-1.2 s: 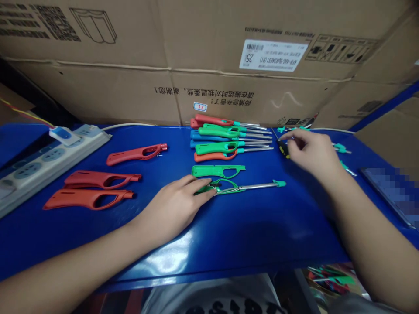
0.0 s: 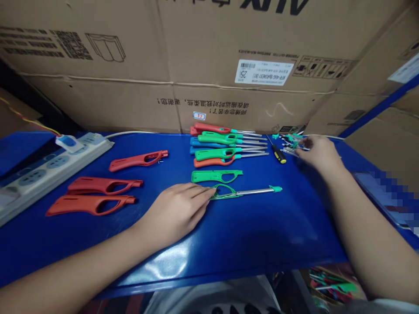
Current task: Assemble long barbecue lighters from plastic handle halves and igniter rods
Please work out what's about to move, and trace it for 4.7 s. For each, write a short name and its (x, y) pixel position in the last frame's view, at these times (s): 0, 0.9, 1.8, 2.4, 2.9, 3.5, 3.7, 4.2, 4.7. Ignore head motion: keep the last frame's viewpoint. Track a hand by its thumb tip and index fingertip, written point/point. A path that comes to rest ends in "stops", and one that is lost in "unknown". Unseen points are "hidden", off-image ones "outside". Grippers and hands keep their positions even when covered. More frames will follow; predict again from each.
green lighter handle half with igniter rod: (223, 192) (222, 192) (224, 193) (224, 194) (223, 193) (222, 199) stops
small teal plastic trigger: hidden hidden (264, 170) (259, 171) (251, 174) (239, 178) (225, 193) stops
left hand: (208, 202)/(217, 193) (209, 203)/(219, 195) (211, 202)/(221, 195) (212, 203)/(219, 195) (212, 202)/(214, 203) (213, 208)/(213, 206) (211, 212)/(214, 203) (215, 207)/(213, 206) (216, 207)/(216, 204)
right hand: (298, 149)/(298, 145) (293, 143)/(295, 144) (267, 165)/(262, 168) (261, 165)/(260, 165) (255, 167)/(257, 167) (247, 180)/(247, 181) (236, 195)/(233, 196) stops

